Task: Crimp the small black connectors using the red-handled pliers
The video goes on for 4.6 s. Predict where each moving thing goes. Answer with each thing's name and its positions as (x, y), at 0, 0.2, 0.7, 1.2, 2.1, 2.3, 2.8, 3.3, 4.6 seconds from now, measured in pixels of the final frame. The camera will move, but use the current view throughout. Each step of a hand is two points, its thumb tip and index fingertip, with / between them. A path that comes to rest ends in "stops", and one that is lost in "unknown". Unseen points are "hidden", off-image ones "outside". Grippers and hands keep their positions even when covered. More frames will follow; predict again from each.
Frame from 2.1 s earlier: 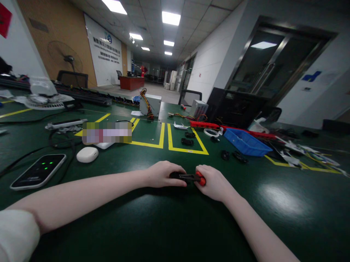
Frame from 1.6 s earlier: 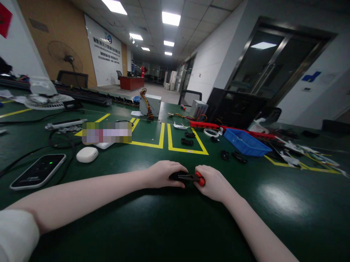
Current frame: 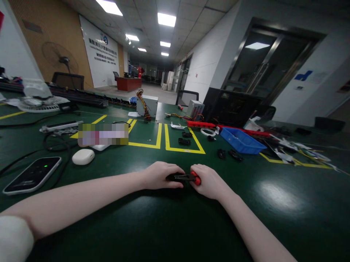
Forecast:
red-handled pliers: (192, 178) (193, 177) (195, 176) (196, 175) (196, 176) (195, 177) (201, 172) (198, 173) (197, 173)
left hand: (182, 187)/(186, 176) (182, 185)/(185, 174) (183, 183)/(185, 172) (183, 185)/(185, 174) (182, 183)/(185, 172) (182, 183)/(185, 173) (181, 185)/(184, 175) (180, 187)/(185, 178) (181, 192)/(187, 168)
right hand: (193, 181)/(195, 180) (194, 179)/(196, 180) (196, 179)/(198, 178) (196, 178)/(197, 176) (196, 179)/(198, 178) (196, 180)/(197, 179) (198, 175)/(202, 174) (198, 175)/(198, 171) (191, 176)/(197, 172)

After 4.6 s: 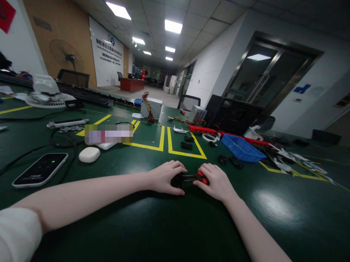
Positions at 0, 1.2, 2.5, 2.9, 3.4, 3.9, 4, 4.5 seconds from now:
red-handled pliers: (200, 177) (195, 178) (196, 177) (196, 178) (204, 172) stops
left hand: (184, 195)/(190, 172) (184, 199)/(188, 178) (185, 199)/(187, 177) (184, 200)/(189, 178) (184, 196)/(186, 174) (183, 192)/(185, 180) (182, 190)/(184, 178) (182, 188)/(184, 177)
right hand: (193, 180)/(199, 176) (191, 175)/(197, 178) (193, 174)/(198, 178) (192, 175)/(197, 178) (202, 170)/(205, 174) (206, 171)/(207, 169) (209, 177)/(209, 167) (208, 179)/(210, 167)

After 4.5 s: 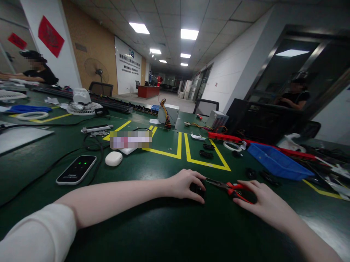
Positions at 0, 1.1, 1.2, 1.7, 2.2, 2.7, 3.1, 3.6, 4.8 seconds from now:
red-handled pliers: (230, 188) (228, 188) (228, 188) (228, 188) (228, 188) (228, 187) (225, 184) (227, 184) (244, 188)
small black connector: (197, 190) (208, 199) (208, 200) (208, 203) (206, 195) (206, 192) (201, 192) stops
left hand: (204, 205)/(206, 192) (204, 200)/(210, 196) (203, 198)/(210, 197) (203, 200)/(209, 202) (201, 196)/(205, 196) (202, 196)/(210, 193) (202, 196)/(205, 194) (202, 196)/(205, 193) (195, 197)/(212, 187)
right hand: (234, 197)/(236, 183) (243, 190)/(247, 177) (245, 190)/(247, 181) (249, 187)/(251, 183) (246, 186)/(245, 184) (224, 194)/(227, 179) (223, 188)/(226, 181) (230, 192)/(231, 181) (244, 195)/(247, 184)

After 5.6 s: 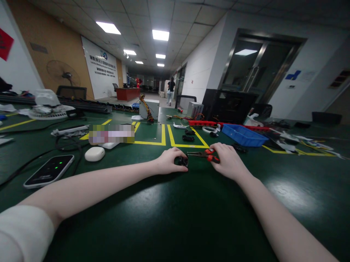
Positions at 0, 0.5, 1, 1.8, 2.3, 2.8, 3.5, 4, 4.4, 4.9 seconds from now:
red-handled pliers: (209, 155) (204, 158) stops
right hand: (212, 159)/(210, 151) (206, 162)/(206, 157) (202, 161)/(207, 158) (201, 161)/(207, 159) (201, 161)/(207, 159) (200, 160)/(207, 161) (200, 162)/(209, 163) (200, 162)/(207, 159) (200, 162)/(207, 159) (204, 160)/(205, 155)

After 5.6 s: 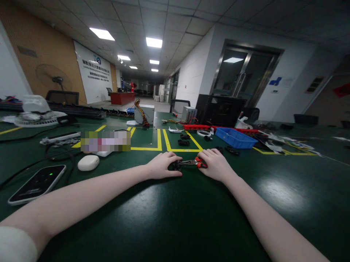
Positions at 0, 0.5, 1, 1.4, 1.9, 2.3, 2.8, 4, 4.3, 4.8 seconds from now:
left hand: (182, 174)/(183, 159) (181, 176)/(177, 161) (177, 171)/(176, 160) (177, 171)/(176, 163) (180, 173)/(177, 164) (179, 173)/(176, 163) (180, 171)/(177, 165) (179, 170)/(178, 165) (180, 175)/(178, 164) (179, 174)/(178, 161)

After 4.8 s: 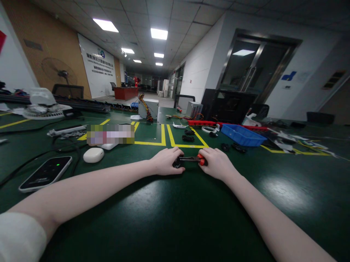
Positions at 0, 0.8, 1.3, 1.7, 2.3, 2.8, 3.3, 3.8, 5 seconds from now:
right hand: (202, 162)/(201, 160) (198, 162)/(199, 158) (188, 163)/(196, 162) (188, 163)/(196, 162) (198, 158)/(204, 160) (196, 161)/(202, 161) stops

